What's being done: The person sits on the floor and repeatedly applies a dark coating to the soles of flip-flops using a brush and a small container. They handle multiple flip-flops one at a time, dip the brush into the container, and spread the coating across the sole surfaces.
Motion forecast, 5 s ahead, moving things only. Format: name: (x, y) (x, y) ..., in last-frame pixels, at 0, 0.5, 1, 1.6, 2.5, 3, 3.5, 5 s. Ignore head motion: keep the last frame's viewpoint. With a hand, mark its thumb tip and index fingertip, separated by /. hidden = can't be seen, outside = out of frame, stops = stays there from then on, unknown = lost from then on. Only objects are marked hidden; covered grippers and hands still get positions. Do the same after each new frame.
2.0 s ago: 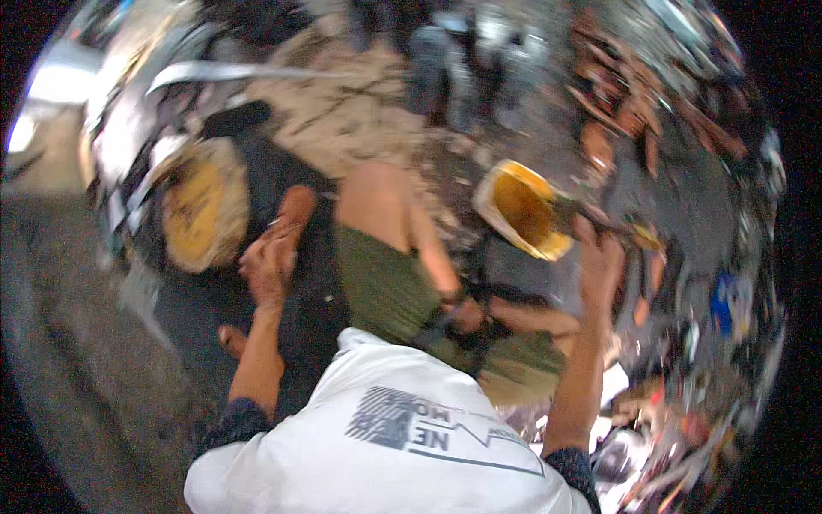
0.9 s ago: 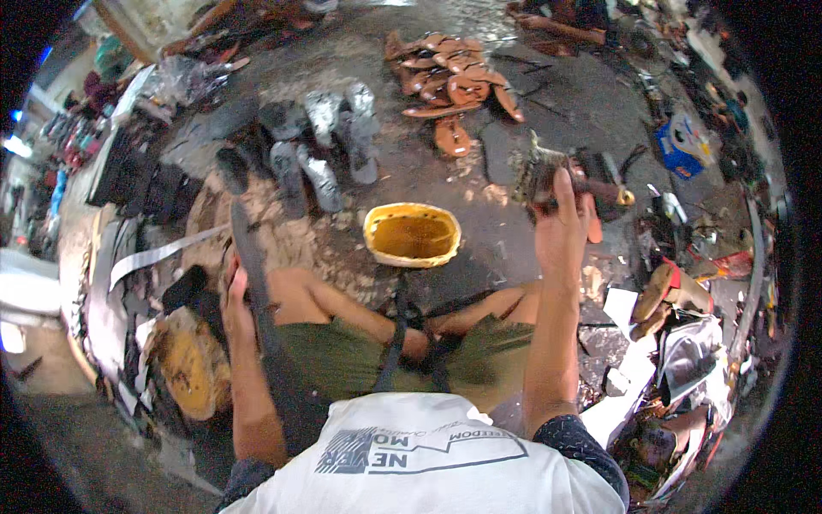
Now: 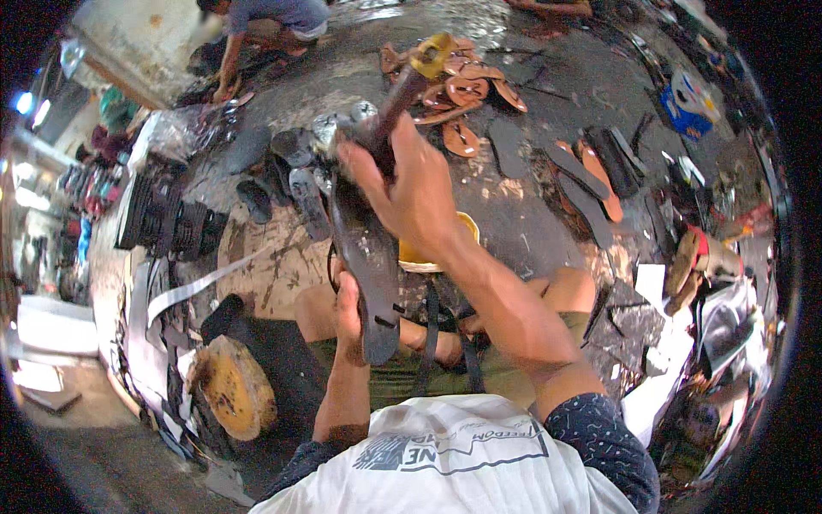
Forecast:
yellow-tipped brush: (389, 113) (379, 161) (377, 149) (382, 237) (449, 244) (410, 276) (439, 94) (524, 171)
brown flip-flop with dark sole: (366, 263) (333, 263) (356, 266) (344, 225) (315, 208) (329, 208) (363, 253) hidden
left hand: (332, 278)/(358, 244) (291, 276)/(335, 236) (322, 273)/(347, 242) (307, 231)/(345, 195) (273, 210)/(311, 171) (287, 202)/(340, 171) (320, 264)/(362, 231) (226, 301)/(224, 303)
right hand: (354, 151)/(377, 129) (354, 213)/(363, 182) (357, 189)/(368, 159) (370, 277)/(374, 251) (403, 275)/(410, 247) (377, 313)/(383, 278) (391, 131)/(404, 112) (502, 173)/(508, 153)

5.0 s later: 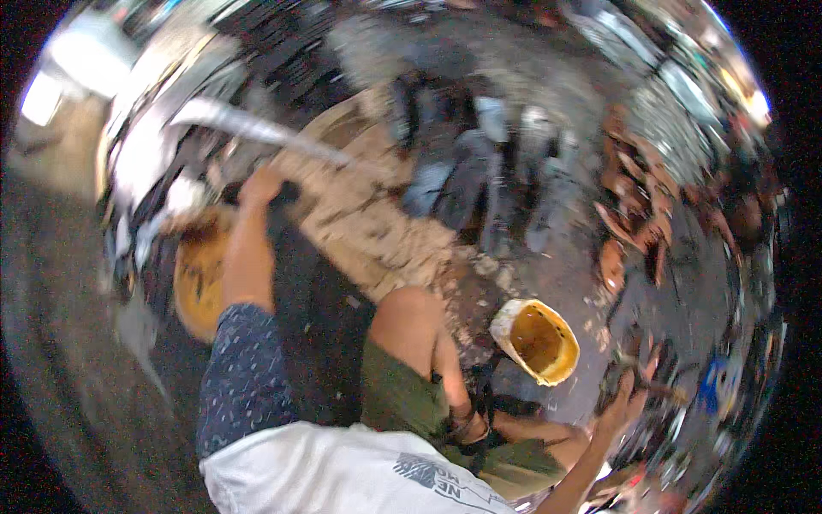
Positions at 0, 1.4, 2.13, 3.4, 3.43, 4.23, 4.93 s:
yellow-tipped brush: (646, 382) (652, 386) (658, 361) (542, 438) (542, 443) (580, 417) (621, 368)
brown flip-flop with dark sole: (272, 193) (486, 336) (499, 365) (531, 299) (533, 307) (547, 292) (555, 332)
left hand: (274, 173)/(268, 171) (469, 334)/(499, 321) (480, 376)/(517, 352) (524, 300)/(556, 276) (527, 305)/(562, 288) (538, 311)/(585, 290) (549, 322)/(580, 306)
right hand: (638, 370)/(649, 352) (631, 382)/(634, 365) (622, 368)/(637, 353) (507, 442)/(529, 424) (508, 446)/(529, 427) (544, 422)/(576, 397) (572, 398)/(598, 378)

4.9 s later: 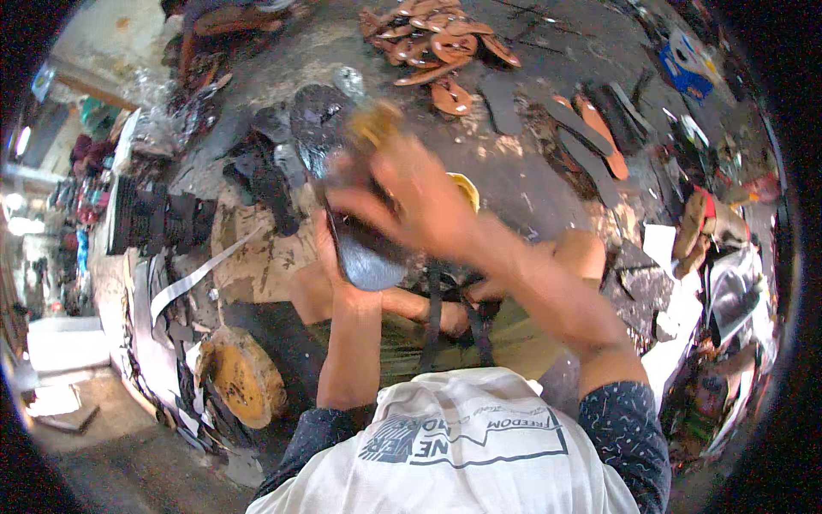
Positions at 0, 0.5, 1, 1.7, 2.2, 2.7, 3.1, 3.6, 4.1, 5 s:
yellow-tipped brush: (360, 154) (372, 160) (407, 227) (432, 171) (496, 139) (551, 121) (448, 173) (507, 189) (394, 135) (388, 197)
brown flip-flop with dark sole: (339, 193) (347, 197) (309, 198) (326, 205) (251, 155) hidden hidden hidden hidden hidden
brown flip-flop with dark sole: hidden hidden hidden (298, 456) (298, 456) (298, 456) (329, 454) (270, 329) (357, 250) (336, 253)
left hand: (300, 197)/(330, 163) (308, 213)/(335, 173) (286, 208)/(310, 181) (304, 221)/(333, 202) (238, 182)/(261, 168) (254, 432)/(275, 435) (343, 446)/(329, 459) (300, 336)/(282, 322) (325, 254)/(342, 218) (307, 268)/(326, 225)
right hand: (349, 214)/(345, 182) (344, 194)/(364, 163) (406, 210)/(393, 210) (381, 219)/(380, 201) (470, 170)/(471, 147) (552, 131)/(545, 103) (446, 186)/(454, 180) (505, 187)/(504, 172) (363, 180)/(374, 152) (350, 230)/(362, 189)

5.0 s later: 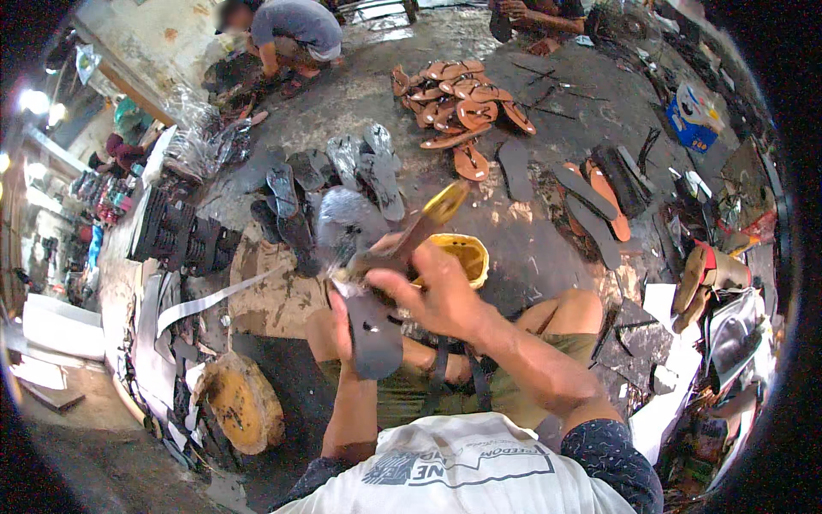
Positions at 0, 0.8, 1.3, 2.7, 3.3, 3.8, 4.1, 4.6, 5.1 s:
yellow-tipped brush: (405, 242) (402, 200) (402, 300) (459, 237) (404, 127) (397, 292) (336, 240) (522, 200) (542, 195)
brown flip-flop with dark sole: (358, 283) (372, 280) (332, 244) (337, 243) (384, 272) (317, 245) (332, 239) (276, 333) (260, 214)
left hand: (327, 299)/(347, 264) (351, 296)/(360, 260) (301, 252)/(320, 219) (293, 259)/(336, 221) (356, 291)/(370, 261) (290, 241)/(324, 216) (305, 253)/(330, 229) (265, 342)/(280, 329) (261, 244)/(268, 243)
right hand: (371, 266)/(384, 233) (374, 228)/(377, 208) (377, 315)/(375, 291) (418, 263)/(422, 233) (376, 177)/(392, 159) (373, 318)/(372, 297) (347, 265)/(344, 245) (506, 209)/(516, 200) (518, 207)/(533, 203)

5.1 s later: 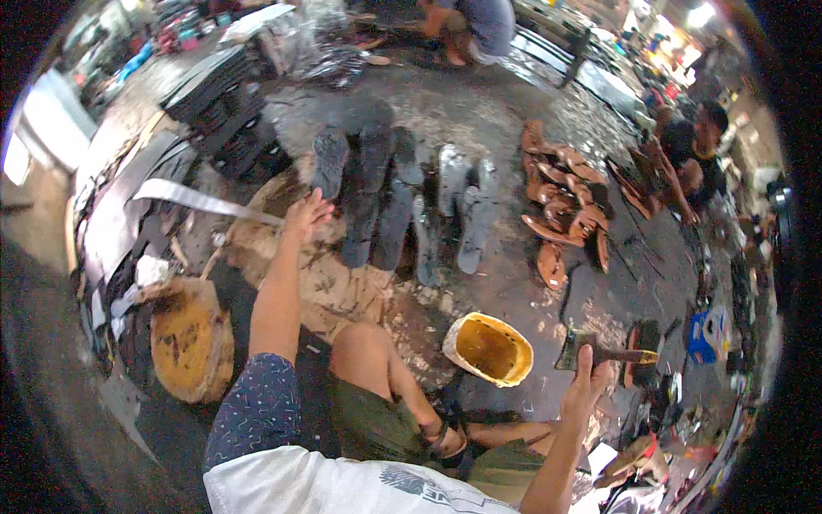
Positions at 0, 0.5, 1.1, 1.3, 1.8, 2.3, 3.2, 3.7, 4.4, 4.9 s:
yellow-tipped brush: (606, 355) (553, 354) (591, 363) (591, 363) (591, 363) (591, 363) hidden hidden hidden hidden
brown flip-flop with dark sole: (329, 163) (352, 162) hidden hidden hidden hidden hidden hidden hidden hidden
brown flip-flop with white sticker: (551, 266) (551, 266) (549, 261) (535, 256) (513, 252) (495, 166) (563, 270) (572, 253) (576, 240) hidden
flat dark gray sole: (574, 287) (574, 287) (574, 287) (574, 286) (653, 291) stops
pile of brown flip-flops: (565, 195) (565, 195) (565, 195) (565, 195) (565, 195) (565, 195) (565, 195) (555, 200) (562, 215) (406, 186)
left hand: (311, 196)/(316, 198) (332, 218)/(343, 241) (542, 273)/(538, 250) (530, 265)/(519, 256) (499, 221)/(486, 208) (417, 105)/(412, 100) (537, 247)/(534, 251) (543, 239)/(539, 243) (547, 221)/(556, 224) (345, 197)/(328, 190)
right hand: (584, 350)/(589, 348) (558, 350)/(550, 351) (558, 303)/(579, 298) (564, 316)/(578, 303) (586, 378)/(593, 372) (571, 380)/(582, 373) (615, 230)/(614, 233) (550, 156)/(547, 154) (597, 200)/(592, 197) (436, 167)/(433, 171)

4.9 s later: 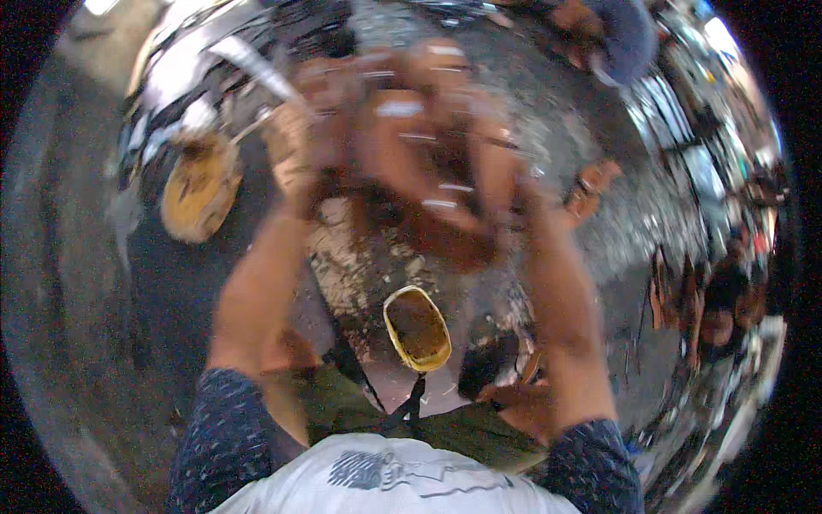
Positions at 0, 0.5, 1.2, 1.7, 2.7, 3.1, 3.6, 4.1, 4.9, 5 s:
pile of brown flip-flops: (411, 148) (273, 195) stops
flip-flop with dark gray sole: (617, 269) (617, 269) (561, 276) (586, 228) (367, 113) hidden hidden hidden hidden hidden
brown flip-flop with white sticker: (579, 204) (579, 204) (579, 204) (600, 221) (341, 68) hidden hidden hidden hidden hidden
brown flip-flop with white sticker: (598, 175) (598, 175) (598, 175) (598, 175) (287, 74) hidden hidden hidden hidden hidden
pair of brown flip-flops: hidden (550, 370) (552, 372) (552, 356) (543, 202) (255, 194) (255, 194) hidden hidden hidden
brown flip-flop with white sticker: hidden hidden hidden hidden hidden hidden hidden (347, 168) (261, 307) (258, 305)
left hand: (346, 134)/(342, 120) (196, 125)/(200, 120) (559, 268)/(546, 244) (579, 217)/(582, 189) (313, 123)/(297, 84) (187, 192)/(183, 189) (264, 161)/(261, 143) (303, 171)/(305, 153) (292, 305)/(306, 273) (287, 310)/(300, 278)
right hand: (439, 146)/(442, 147) (582, 264)/(587, 265) (535, 376)/(540, 374) (534, 367)/(537, 368) (533, 229)/(544, 206) (294, 172)/(296, 151) (574, 245)/(582, 233) outside (494, 396)/(513, 386) (493, 395)/(512, 383)

